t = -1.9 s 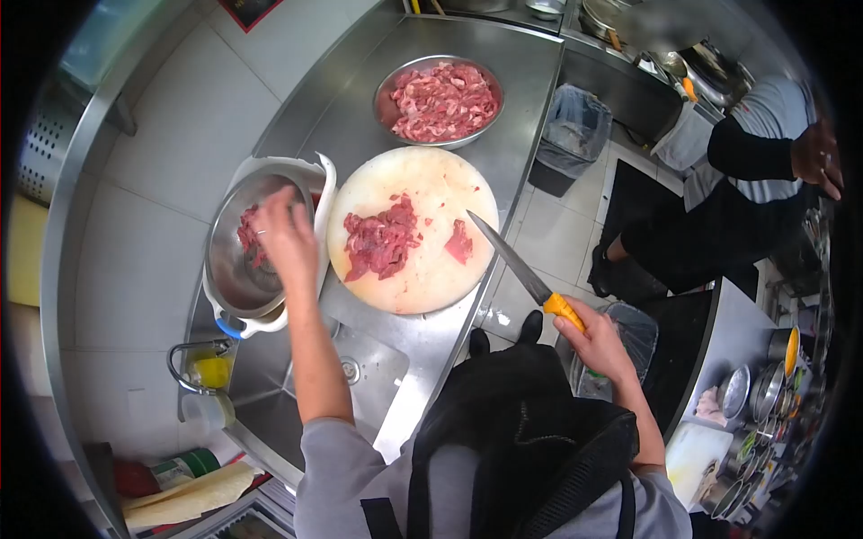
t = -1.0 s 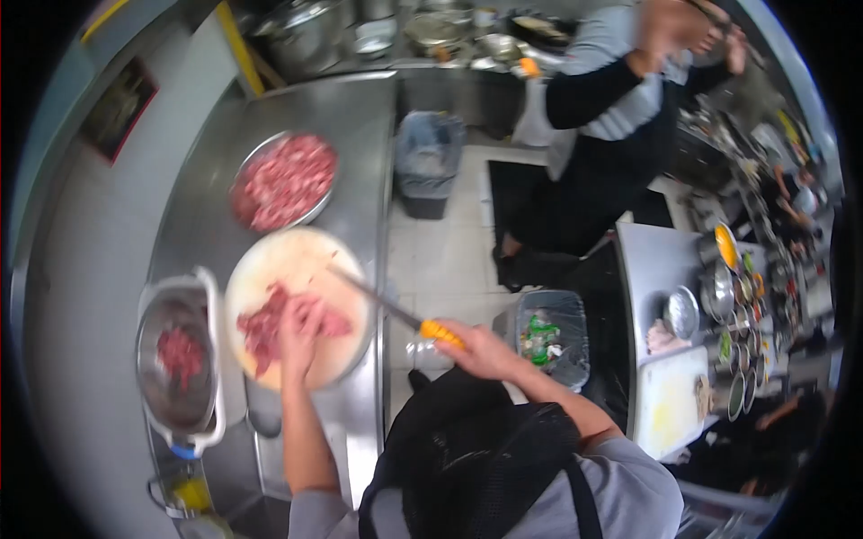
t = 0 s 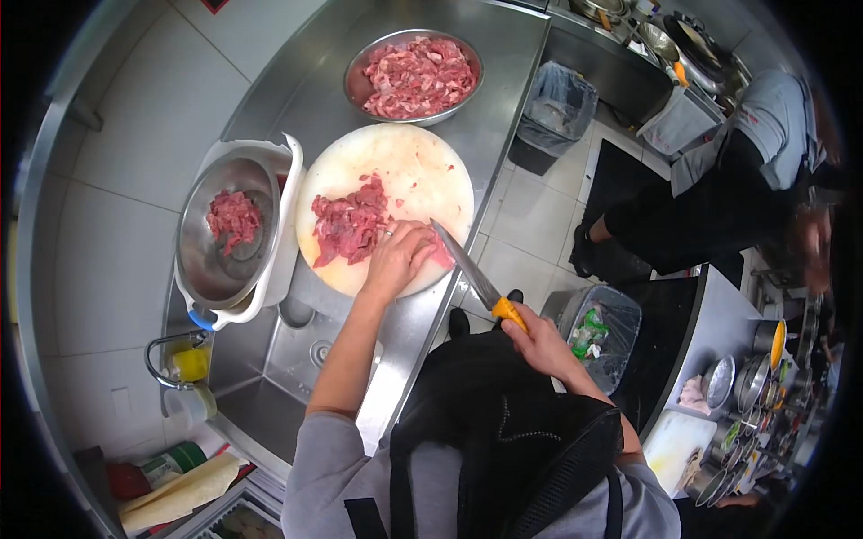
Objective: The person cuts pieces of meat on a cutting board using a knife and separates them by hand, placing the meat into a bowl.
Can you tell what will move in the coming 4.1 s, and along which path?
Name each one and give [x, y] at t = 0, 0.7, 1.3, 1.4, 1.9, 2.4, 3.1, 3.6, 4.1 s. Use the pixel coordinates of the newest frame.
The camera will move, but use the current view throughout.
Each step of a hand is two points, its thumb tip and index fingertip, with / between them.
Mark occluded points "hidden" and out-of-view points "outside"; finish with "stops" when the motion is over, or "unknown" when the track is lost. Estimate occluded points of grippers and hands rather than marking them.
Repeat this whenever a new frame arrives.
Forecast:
yellow-handled knife: [481, 282] [475, 283] [461, 274] [463, 278] [463, 289] [487, 298] [500, 250] [488, 257] [485, 243]
left hand: [432, 248]/[428, 235] [433, 245]/[431, 240] [433, 246]/[433, 241] [430, 245]/[431, 240] [405, 226]/[402, 224] [384, 221]/[375, 210] [257, 190]/[253, 178] [370, 206]/[370, 197] [365, 176]/[372, 178]
right hand: [505, 323]/[507, 307] [496, 317]/[495, 313] [481, 306]/[475, 305] [483, 311]/[479, 313] [486, 328]/[495, 308] [499, 324]/[503, 290] [518, 304]/[526, 270] [509, 305]/[516, 273] [508, 296]/[514, 262]

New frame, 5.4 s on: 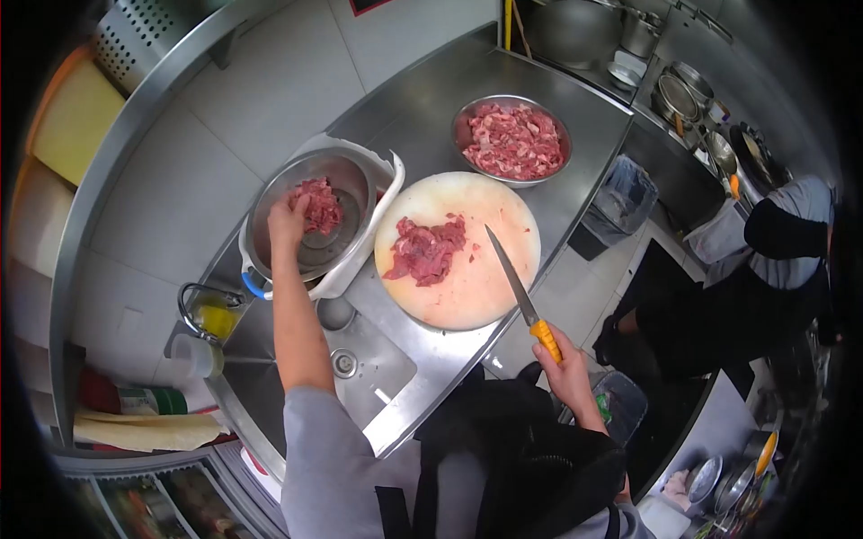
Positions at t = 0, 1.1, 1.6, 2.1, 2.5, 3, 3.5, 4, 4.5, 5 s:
yellow-handled knife: [523, 298] [531, 306] [549, 300] [560, 296] [567, 283] [553, 287] [538, 314] [523, 321] [519, 330] [507, 310]
long strip of raw meat: hidden hidden hidden [500, 289] [522, 261] [510, 281] [503, 283] [507, 280] stops
left hand: [301, 192]/[299, 188] [396, 217]/[400, 218] [460, 226]/[452, 224] [490, 286]/[487, 278] [515, 266]/[503, 263] [491, 281]/[485, 266] [477, 286]/[470, 271] [478, 280]/[476, 273] [482, 283]/[480, 278] [488, 289]/[486, 285]
right hand: [537, 348]/[545, 325] [539, 353]/[551, 328] [551, 348]/[561, 323] [561, 344]/[568, 322] [567, 329]/[571, 310] [558, 329]/[561, 313] [547, 351]/[552, 336] [532, 358]/[532, 350] [529, 366]/[533, 358] [517, 347]/[522, 341]

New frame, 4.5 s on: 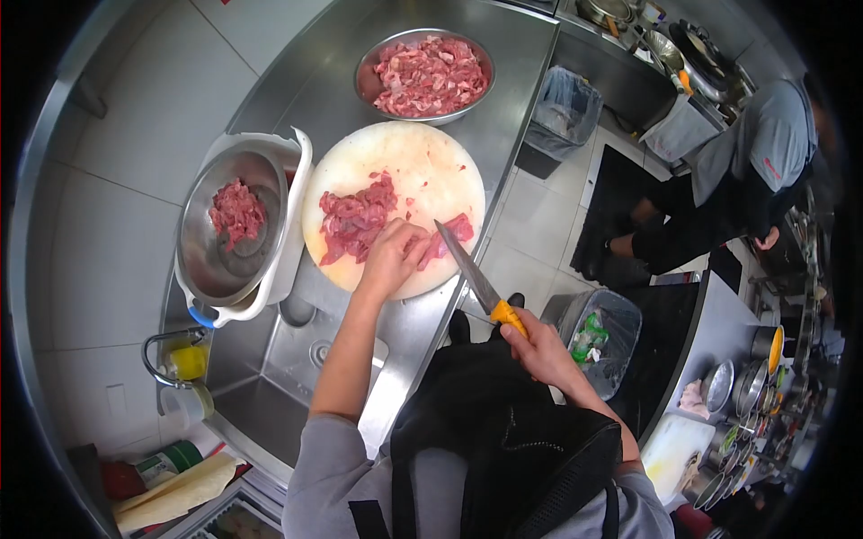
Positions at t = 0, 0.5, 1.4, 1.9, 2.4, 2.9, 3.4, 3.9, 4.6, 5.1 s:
yellow-handled knife: [483, 287] [463, 266] [521, 285] [532, 271] [551, 293] [590, 302] [543, 265] [517, 264] [477, 281] [479, 293]
left hand: [427, 244]/[424, 238] [436, 248]/[433, 244] [326, 211]/[325, 212] [455, 243]/[461, 232] [628, 289]/[632, 284] [668, 287]/[671, 282] [435, 225]/[432, 203] [457, 228]/[444, 220] [431, 242]/[429, 229] [434, 243]/[431, 233]
right hand: [505, 327]/[507, 314] [486, 307]/[490, 296] [546, 332]/[543, 318] [551, 318]/[548, 301] [553, 326]/[558, 305] [590, 331]/[592, 314] [554, 313]/[559, 289] [530, 314]/[536, 293] [495, 322]/[490, 309] [496, 332]/[491, 324]

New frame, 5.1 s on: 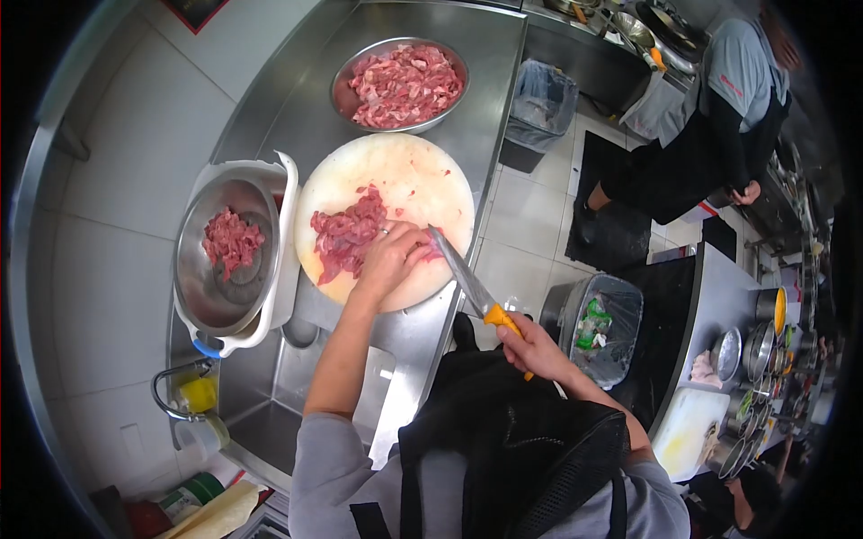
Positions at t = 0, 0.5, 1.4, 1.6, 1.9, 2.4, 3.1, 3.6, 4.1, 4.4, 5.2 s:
yellow-handled knife: [477, 292] [470, 286] [472, 291] [474, 293] [460, 273] [458, 274] [468, 297] [469, 301] [475, 304] [479, 308] [514, 316]
long strip of raw meat: [430, 248] [429, 250] [429, 251] [430, 251] [428, 252] [425, 252] [428, 270] [424, 264] [423, 261] [422, 260] [412, 257]
left hand: [428, 250]/[423, 240] [426, 249]/[424, 243] [425, 249]/[421, 243] [426, 250]/[422, 244] [427, 251]/[424, 246] [426, 251]/[424, 247] [421, 269]/[418, 263] [418, 268]/[417, 263] [417, 266]/[417, 262] [417, 265]/[417, 261] [393, 254]/[386, 246]
right hand: [498, 329]/[493, 322] [491, 314]/[484, 315] [494, 326]/[486, 317] [496, 328]/[489, 322] [480, 307]/[475, 303] [481, 306]/[476, 310] [492, 325]/[488, 323] [494, 331]/[489, 323] [502, 333]/[500, 336] [508, 336]/[505, 340] [556, 355]/[554, 326]

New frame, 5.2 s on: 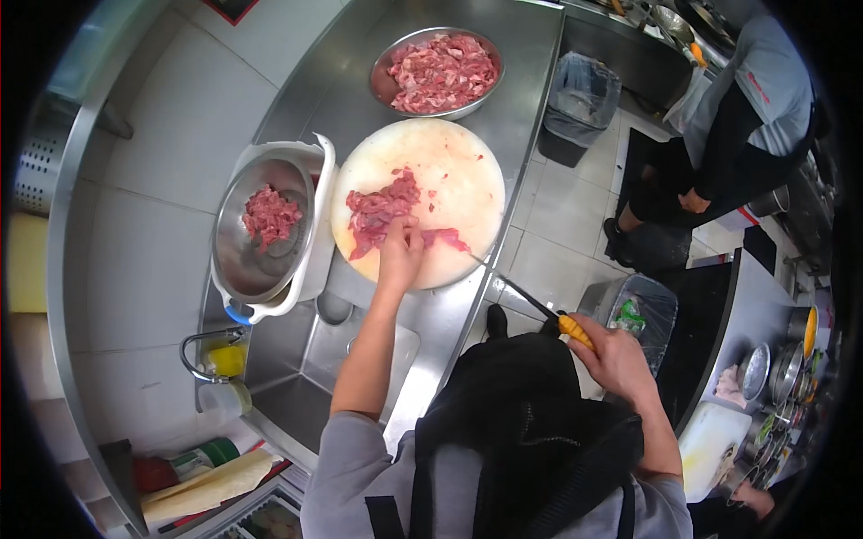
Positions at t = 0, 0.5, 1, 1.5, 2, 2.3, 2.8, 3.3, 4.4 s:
yellow-handled knife: [534, 302] [499, 289] [499, 296] [526, 269] [517, 257] [536, 254] [545, 250] [545, 246] [523, 248]
thin slice of raw meat: hidden hidden hidden hidden [406, 180] [375, 164] [468, 227] hidden hidden
left hand: [423, 234]/[417, 226] [430, 245]/[423, 237] [410, 259]/[404, 251] [426, 220]/[424, 213] [406, 190]/[409, 176] [369, 152]/[381, 162] [478, 253]/[472, 233] [439, 196]/[441, 187] [405, 182]/[400, 176]
right hand: [573, 345]/[574, 316] [527, 326]/[531, 303] [530, 328]/[536, 307] [553, 312]/[559, 287] [546, 301]/[551, 275] [561, 302]/[566, 278] [568, 295]/[573, 270] [568, 294]/[573, 269] [549, 291]/[553, 266]

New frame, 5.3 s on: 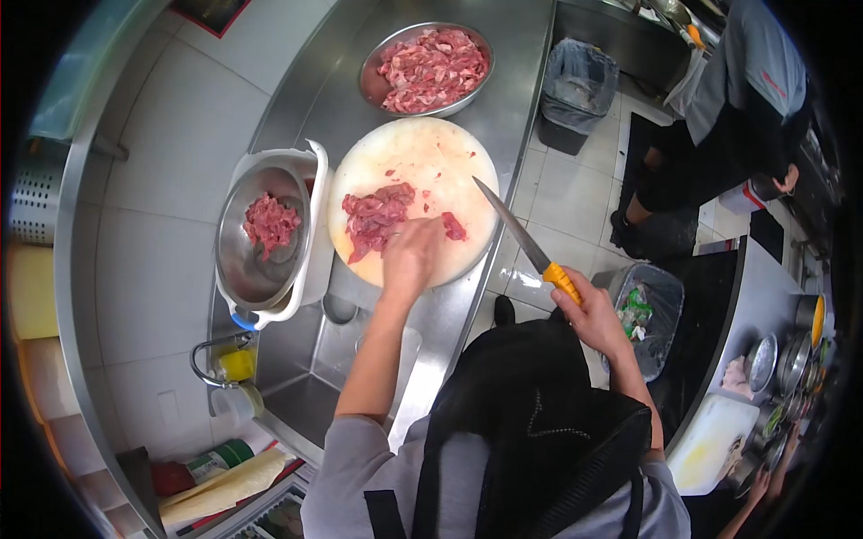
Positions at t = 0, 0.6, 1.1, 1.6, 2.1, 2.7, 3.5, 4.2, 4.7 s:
yellow-handled knife: [533, 251] [528, 251] [519, 245] [527, 245] [547, 242] [531, 257] [508, 262] [501, 282] [479, 256]
small chunk of raw meat: hidden hidden hidden [381, 168] [466, 221] [446, 238] stops
left hand: [432, 235]/[434, 221] [450, 221]/[452, 214] [377, 211]/[378, 198] [381, 172]/[397, 169] [473, 228]/[477, 223] [459, 250]/[459, 237] [444, 245]/[445, 238] stops
right hand: [555, 292]/[559, 271] [549, 294]/[554, 273] [543, 287]/[548, 265] [550, 291]/[554, 269] [565, 286]/[571, 265] [554, 299]/[558, 278] [534, 301]/[537, 282] [528, 315]/[530, 309] [501, 287]/[508, 285]

